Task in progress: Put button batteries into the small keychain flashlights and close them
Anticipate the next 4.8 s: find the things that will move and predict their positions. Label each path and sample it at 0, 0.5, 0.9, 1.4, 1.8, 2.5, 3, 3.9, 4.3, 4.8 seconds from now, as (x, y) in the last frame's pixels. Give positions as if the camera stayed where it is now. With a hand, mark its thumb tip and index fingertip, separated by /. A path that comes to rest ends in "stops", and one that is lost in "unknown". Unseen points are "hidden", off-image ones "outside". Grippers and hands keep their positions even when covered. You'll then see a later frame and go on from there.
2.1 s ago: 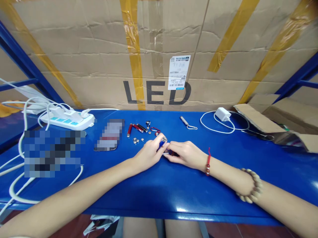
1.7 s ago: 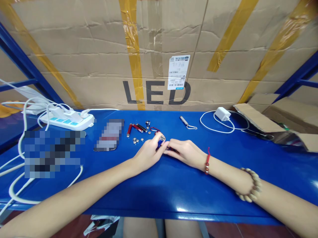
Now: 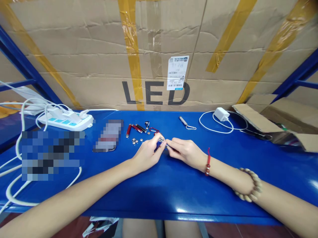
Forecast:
left hand: (165, 142)/(161, 147) (166, 141)/(162, 145) (162, 140)/(160, 143) (164, 142)/(162, 146) (166, 144)/(162, 147) (168, 145)/(167, 142) (169, 145)/(167, 144) (165, 140)/(164, 138) (168, 145)/(163, 139) (163, 142)/(161, 136)
right hand: (167, 148)/(166, 149) (168, 145)/(161, 140) (166, 150)/(160, 142) (167, 150)/(164, 148) (168, 147)/(165, 145) (173, 141)/(169, 135) (172, 141)/(167, 135) (169, 141)/(163, 131) (167, 143)/(161, 134) (168, 145)/(161, 140)

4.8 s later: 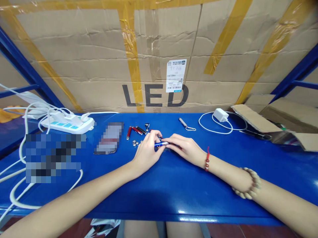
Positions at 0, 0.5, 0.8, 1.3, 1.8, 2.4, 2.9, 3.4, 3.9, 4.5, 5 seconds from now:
blue keychain flashlight: (160, 144) (169, 126) (171, 129) (176, 127) (177, 126) (180, 124) stops
left hand: (163, 144)/(161, 137) (160, 143)/(159, 132) (161, 145)/(162, 136) (159, 146)/(161, 143) (162, 145)/(160, 139) (161, 144)/(159, 136) (161, 144)/(159, 136) (163, 144)/(165, 136) (161, 143)/(159, 144) (162, 146)/(163, 145) (163, 148)/(165, 147)
right hand: (168, 146)/(161, 141) (177, 130)/(174, 125) (176, 132)/(172, 129) (177, 133)/(175, 131) (177, 134)/(177, 133) (175, 136)/(172, 128) (167, 150)/(160, 138) (167, 153)/(158, 140) (167, 150)/(161, 139) stops

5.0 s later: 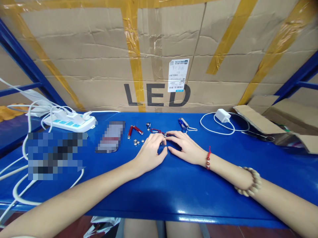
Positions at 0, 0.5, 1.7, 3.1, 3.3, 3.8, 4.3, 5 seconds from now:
black keychain flashlight: hidden hidden (161, 149) (161, 144) (161, 143) (160, 146) (163, 151) (166, 159)
left hand: (164, 147)/(166, 147) (164, 147)/(167, 146) (165, 149)/(168, 147) (164, 145)/(166, 141) (163, 144)/(167, 142) (165, 144)/(170, 145) (164, 143)/(170, 142) (172, 159)/(176, 161)
right hand: (169, 148)/(164, 140) (169, 148)/(163, 140) (169, 148)/(163, 138) (170, 148)/(162, 139) (169, 148)/(163, 140) (169, 148)/(163, 141) (169, 149)/(162, 140) (170, 154)/(160, 141)

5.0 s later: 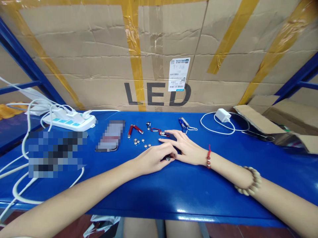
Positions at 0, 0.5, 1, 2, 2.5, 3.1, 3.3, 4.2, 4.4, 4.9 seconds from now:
black keychain flashlight: (166, 158) hidden hidden hidden hidden (163, 147) (163, 147) (164, 147) (164, 146) (162, 143)
left hand: (172, 158)/(176, 160) (168, 145)/(176, 140) (168, 142)/(172, 139) (163, 139)/(168, 135) (166, 141)/(170, 139) (172, 148)/(171, 134) (172, 148)/(172, 129) (169, 148)/(175, 134) (169, 147)/(175, 134) (168, 143)/(172, 131)
right hand: (170, 154)/(160, 140) (169, 149)/(164, 139) (169, 146)/(164, 139) (169, 145)/(165, 144) (169, 146)/(168, 144) (172, 145)/(171, 141) (172, 147)/(169, 144) (170, 152)/(168, 148) (170, 151)/(169, 148) (173, 146)/(173, 148)

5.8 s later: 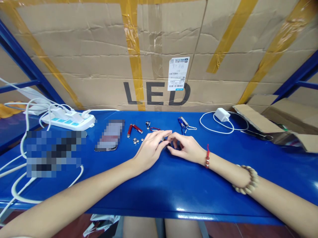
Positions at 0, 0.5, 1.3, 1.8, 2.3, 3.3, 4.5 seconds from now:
black keychain flashlight: (164, 141) (165, 140) (166, 141) (169, 142) (171, 142) (164, 136) (163, 139)
left hand: (167, 141)/(171, 133) (167, 142)/(167, 141) (165, 144)/(165, 141) (166, 145)/(166, 141) (163, 142)/(165, 142) (165, 139)/(165, 139) (166, 141)/(167, 140)
right hand: (169, 148)/(168, 143) (171, 141)/(166, 136) (171, 142)/(165, 136) (173, 138)/(168, 139) (168, 146)/(165, 139) (169, 143)/(167, 136) (171, 141)/(171, 142)

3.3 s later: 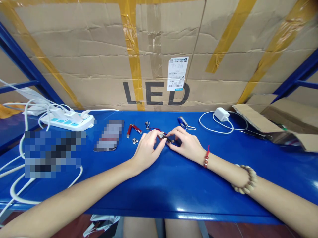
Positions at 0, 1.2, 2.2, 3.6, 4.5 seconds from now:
black keychain flashlight: (163, 136) (163, 139) (163, 139) (164, 140) (162, 142)
right hand: (169, 143)/(166, 136) (170, 140)/(170, 142) (170, 141)/(171, 142) (171, 143)/(169, 139) (169, 145)/(167, 144)

